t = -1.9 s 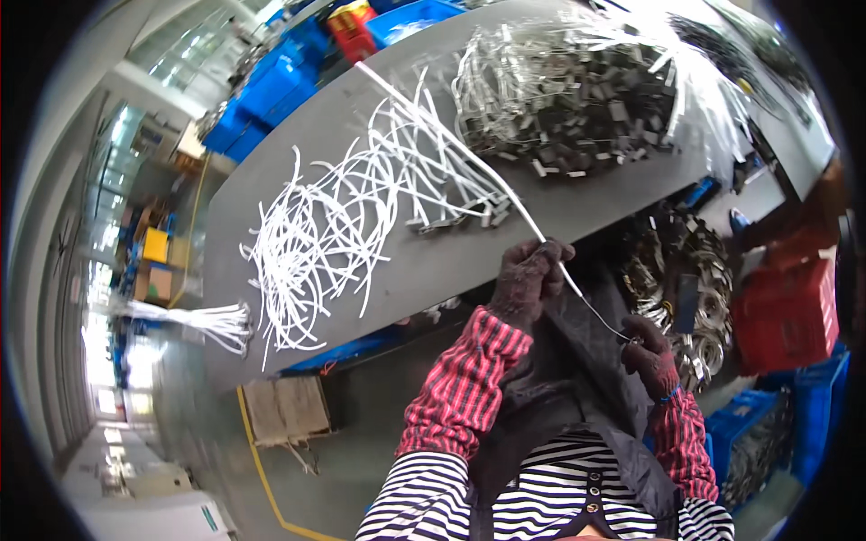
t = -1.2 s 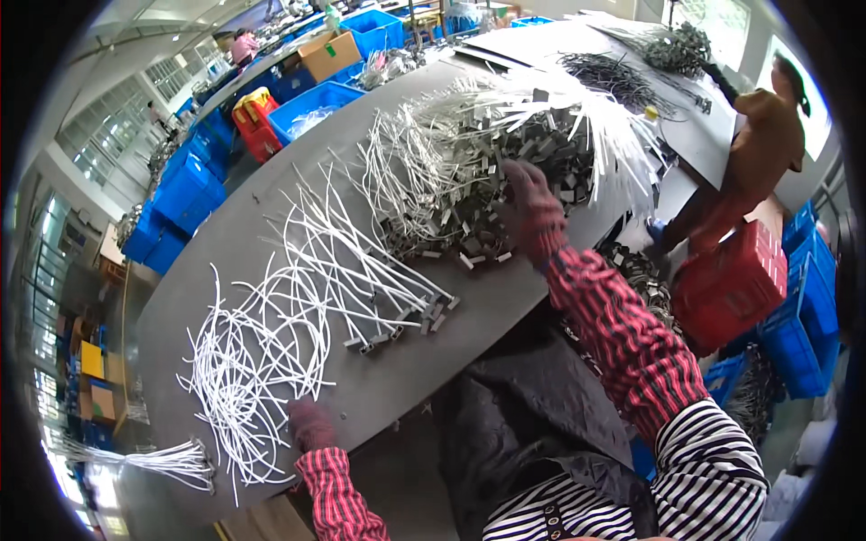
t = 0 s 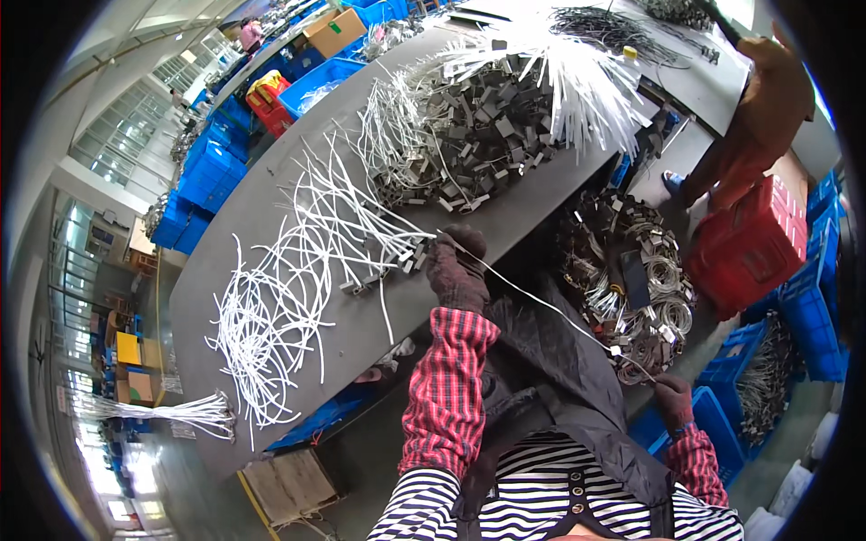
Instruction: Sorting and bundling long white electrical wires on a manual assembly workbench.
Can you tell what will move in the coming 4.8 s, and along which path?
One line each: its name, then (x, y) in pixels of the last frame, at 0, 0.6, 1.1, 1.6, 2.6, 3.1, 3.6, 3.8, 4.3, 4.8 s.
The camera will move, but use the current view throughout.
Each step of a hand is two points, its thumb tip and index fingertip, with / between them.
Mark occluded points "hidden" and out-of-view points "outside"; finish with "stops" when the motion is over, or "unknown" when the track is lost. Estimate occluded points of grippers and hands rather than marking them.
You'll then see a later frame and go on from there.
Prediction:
thin wire with metal terminal: (548, 306) (547, 303) (469, 311) (469, 304) (466, 297) (478, 308) hidden hidden hidden hidden
white insulating sleeve: (386, 250) (384, 235) (323, 254) (340, 232) (357, 232) (367, 268) (358, 208) hidden hidden hidden
thin wire with metal terminal: hidden hidden hidden hidden hidden hidden hidden (454, 168) (453, 229) (550, 301)
white insulating sleeve: hidden hidden hidden hidden hidden hidden hidden hidden (397, 258) (403, 215)
left hand: (443, 236)/(452, 232) (451, 246)/(463, 243) (354, 264)/(369, 254) (399, 271)/(410, 263) (470, 294)/(475, 298) (445, 291)/(454, 294) (330, 378)/(322, 381) (332, 363)/(331, 358) (460, 257)/(470, 259) (447, 234)/(450, 231)
right hand: (658, 390)/(654, 385) (643, 387)/(637, 387) (585, 358)/(577, 352) (538, 339)/(529, 337) (476, 323)/(473, 295) (474, 313)/(467, 290) (479, 227)/(460, 200) (477, 223)/(464, 211) (507, 337)/(490, 320) (659, 398)/(656, 394)

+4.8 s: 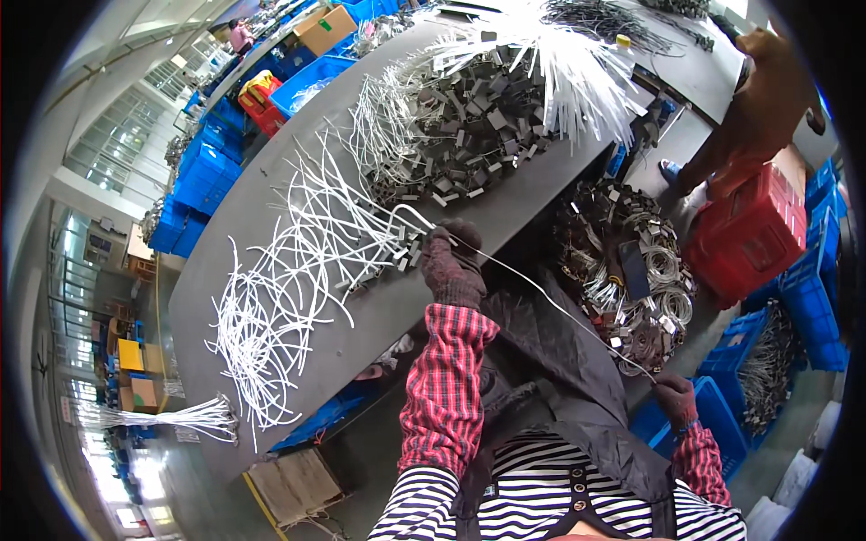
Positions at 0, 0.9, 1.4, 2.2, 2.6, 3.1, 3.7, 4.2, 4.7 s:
thin wire with metal terminal: (547, 295) (538, 306) (460, 248) hidden hidden hidden hidden hidden hidden
white insulating sleeve: (395, 212) (416, 235) (370, 186) hidden hidden hidden hidden hidden hidden
thin wire with metal terminal: hidden hidden hidden (432, 206) (448, 208) (432, 228) (554, 300) (566, 341) (475, 314)
white insulating sleeve: hidden hidden hidden (315, 293) (320, 278) (383, 251) (377, 209) (529, 204) (368, 187)
left hand: (440, 230)/(443, 227) (488, 268)/(495, 267) (403, 274)/(398, 278) (344, 316)/(337, 330) (366, 320)/(366, 329) (451, 255)/(460, 260) (426, 233)/(433, 229) (525, 289)/(530, 290) (392, 262)/(420, 263)
right hand: (659, 390)/(656, 385) (577, 338)/(570, 324) (456, 262)/(454, 240) (480, 280)/(467, 272) (494, 297)/(477, 286) (557, 385)/(553, 368) (677, 384)/(675, 381) (608, 352)/(603, 346) (528, 333)/(518, 336)

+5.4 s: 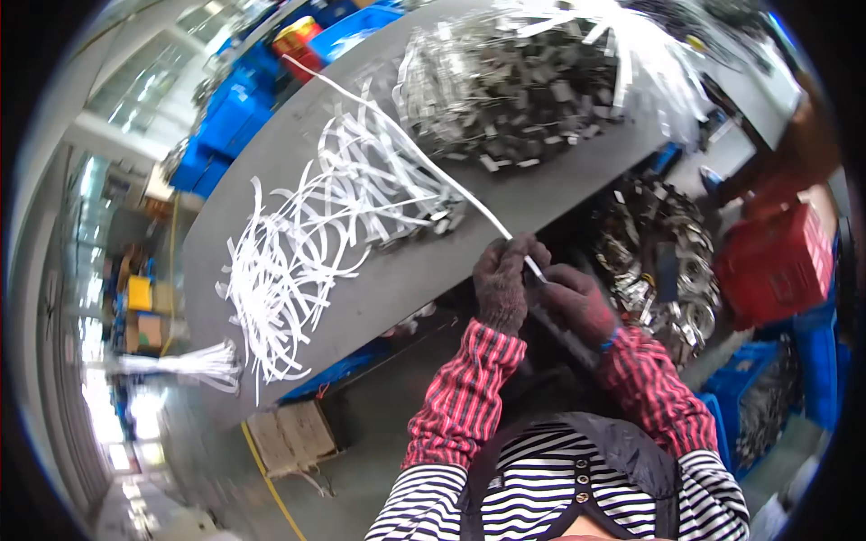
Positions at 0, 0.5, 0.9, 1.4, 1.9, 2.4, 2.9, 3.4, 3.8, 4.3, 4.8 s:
thin wire with metal terminal: (544, 280) (510, 267) (466, 192) hidden hidden hidden hidden hidden hidden hidden hidden
white insulating sleeve: (433, 168) (381, 170) (398, 148) hidden hidden hidden hidden hidden hidden hidden hidden
thin wire with metal terminal: hidden hidden hidden hidden (558, 179) (596, 282) (609, 282) (592, 294) (569, 276) (516, 233) (526, 198)
white insulating sleeve: hidden hidden hidden (299, 235) (446, 216) (473, 206) (452, 193) (448, 175) (453, 169) (396, 151) (438, 181)
left hand: (515, 239)/(526, 242) (473, 230)/(483, 233) (358, 236)/(353, 253) (292, 252)/(299, 254) (528, 228)/(537, 233) (572, 208)/(580, 211) (521, 182)/(533, 180) (501, 197)/(515, 196) (558, 261)/(568, 258) (480, 231)/(489, 237) (341, 289)/(343, 294)
right hand: (551, 296)/(541, 285) (504, 276)/(506, 232) (482, 193)/(469, 161) (570, 131)/(553, 112) (585, 246)/(583, 233) (663, 405)/(663, 394) (681, 419)/(678, 415) (665, 411)/(662, 403) (592, 300)/(586, 283) (505, 245)/(509, 211) (588, 145)/(580, 127)

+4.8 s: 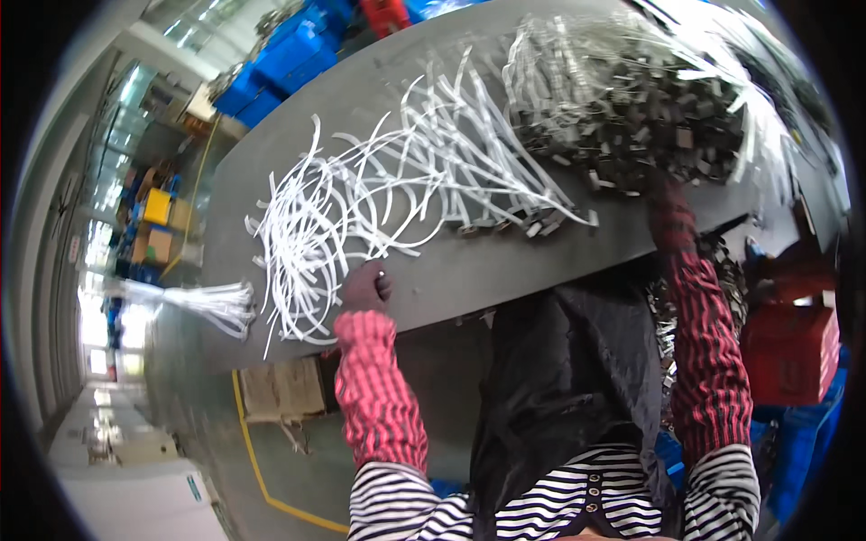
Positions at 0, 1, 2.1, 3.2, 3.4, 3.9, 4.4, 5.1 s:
thin wire with metal terminal: hidden (650, 354) (621, 322) (573, 207) (573, 207) hidden hidden hidden
white insulating sleeve: (372, 223) (573, 199) (584, 205) (486, 192) (486, 192) hidden hidden hidden
thin wire with metal terminal: hidden hidden hidden hidden hidden (609, 235) (645, 343) (638, 343)
white insulating sleeve: hidden hidden hidden (332, 228) (370, 193) (532, 204) (546, 174) (596, 190)
left hand: (376, 268)/(378, 274) (638, 237)/(645, 242) (613, 270)/(617, 273) (343, 277)/(342, 278) (378, 236)/(383, 238) (621, 259)/(629, 266) (613, 230)/(622, 231) (641, 316)/(645, 317)
right hand: (662, 187)/(660, 168) (679, 461)/(676, 458) (647, 336)/(634, 336) (628, 196)/(640, 181) (620, 193)/(630, 179) (623, 377)/(632, 365) (673, 464)/(672, 457) (652, 378)/(649, 361)

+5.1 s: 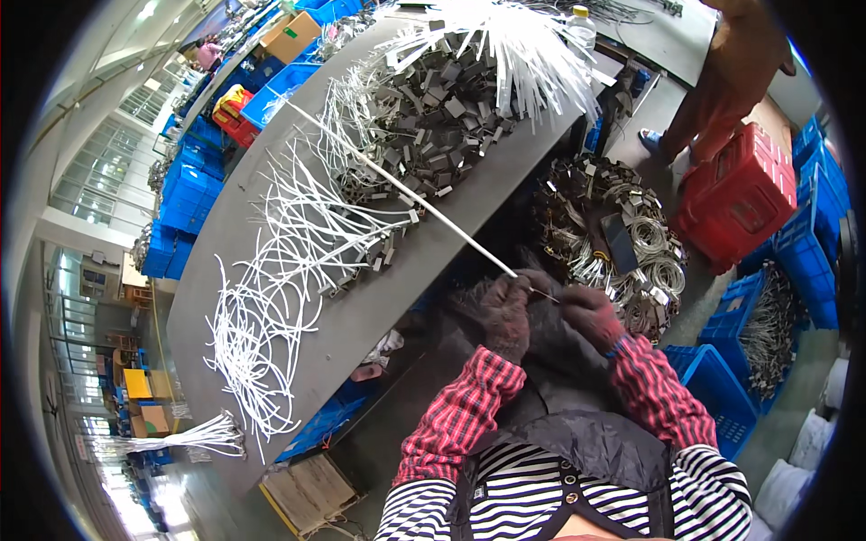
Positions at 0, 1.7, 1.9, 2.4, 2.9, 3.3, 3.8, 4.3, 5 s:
thin wire with metal terminal: (544, 293) (420, 214) (420, 214) hidden hidden hidden hidden hidden hidden
white insulating sleeve: (413, 196) (343, 248) (343, 248) hidden hidden hidden hidden hidden hidden
thin wire with metal terminal: hidden hidden hidden (460, 213) (550, 288) (587, 291) (579, 298) (535, 284) (460, 250)
white insulating sleeve: hidden (284, 339) (309, 305) (362, 268) (400, 237) (391, 233) (387, 229) (409, 191) (348, 216)
left hand: (507, 273)/(515, 271) (272, 386)/(274, 394) (341, 366)/(339, 356) (450, 280)/(455, 277) (499, 228)/(508, 228) (471, 207)/(479, 204) (470, 213)/(479, 209) (525, 276)/(531, 271) (356, 315)/(325, 306)
right hand: (573, 317)/(563, 303) (467, 152)/(461, 143) (463, 145)/(465, 138) (490, 284)/(487, 272) (649, 373)/(648, 362) (686, 390)/(684, 386) (677, 388)/(674, 384) (550, 295)/(541, 282) (463, 261)/(459, 244)

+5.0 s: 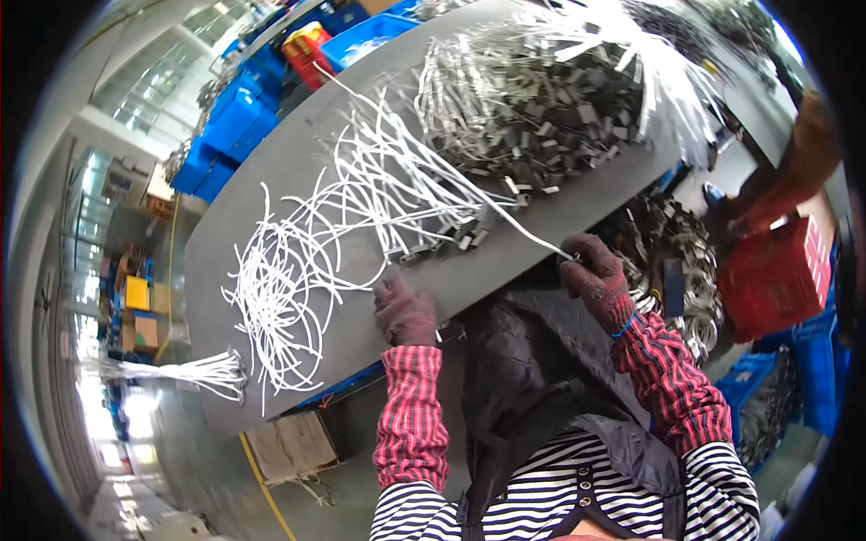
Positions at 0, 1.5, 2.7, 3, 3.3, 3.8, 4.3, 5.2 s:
bundle of white sleeved wires: (399, 187) (425, 204) (398, 109) (358, 91) (368, 115) (356, 112) (333, 129) (342, 129)
left hand: (425, 287)/(394, 269) (463, 249)/(467, 248) (330, 41)/(296, 5) outside outside outside (280, 45)/(281, 12) (293, 43)/(291, 20)
right hand: (569, 268)/(567, 249) (433, 216)/(438, 217) (390, 167)/(384, 96) (295, 109)/(318, 21) (259, 89)/(303, 29) (295, 104)/(296, 30) (447, 254)/(445, 248) (433, 221)/(442, 216)

